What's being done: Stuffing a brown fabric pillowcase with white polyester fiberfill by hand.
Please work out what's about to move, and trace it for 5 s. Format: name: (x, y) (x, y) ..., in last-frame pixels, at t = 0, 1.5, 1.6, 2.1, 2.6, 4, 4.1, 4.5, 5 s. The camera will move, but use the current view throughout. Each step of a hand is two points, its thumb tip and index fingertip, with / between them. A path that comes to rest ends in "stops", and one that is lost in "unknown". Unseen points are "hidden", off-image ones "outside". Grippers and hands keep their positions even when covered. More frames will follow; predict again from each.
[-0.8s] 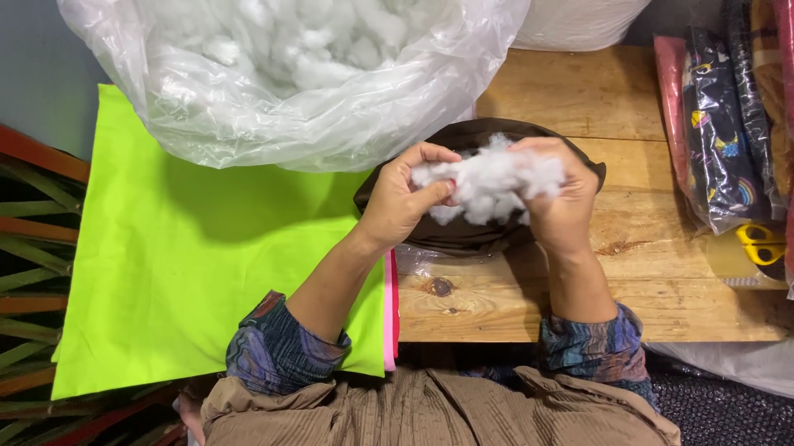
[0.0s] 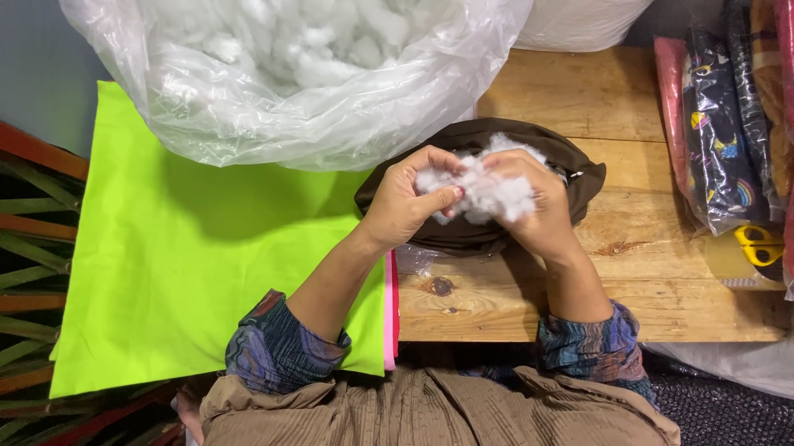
clump of white polyester fiberfill: (484, 193) (512, 177) (500, 178) (483, 198) (515, 177) (485, 212) (495, 207) (527, 181) (496, 196)
left hand: (462, 193)/(461, 170) (443, 183)/(443, 160) (450, 178)/(444, 162) (457, 197)/(455, 180) (456, 179)/(457, 174) (457, 191)/(461, 185) (460, 189)/(464, 183) (456, 179)/(457, 179) (437, 190)/(454, 137)
right hand: (472, 203)/(486, 183) (536, 178)/(556, 160) (509, 188)/(524, 168) (454, 209)/(467, 173) (526, 162)/(538, 158) (455, 212)/(458, 198) (463, 208)/(470, 197) (544, 164)/(554, 165) (477, 196)/(485, 152)

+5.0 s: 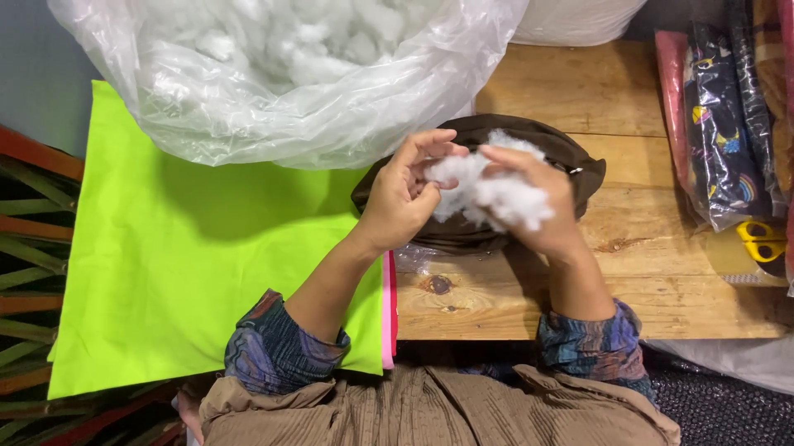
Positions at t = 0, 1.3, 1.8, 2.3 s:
clump of white polyester fiberfill: (494, 193) (511, 171) (483, 186) (479, 179)
left hand: (435, 187)/(451, 134) (447, 171)/(456, 160) (467, 200)/(471, 156) (442, 193)/(454, 170)
right hand: (475, 194)/(483, 149) (513, 161)/(529, 147) (469, 221)/(461, 175) (510, 193)/(507, 166)

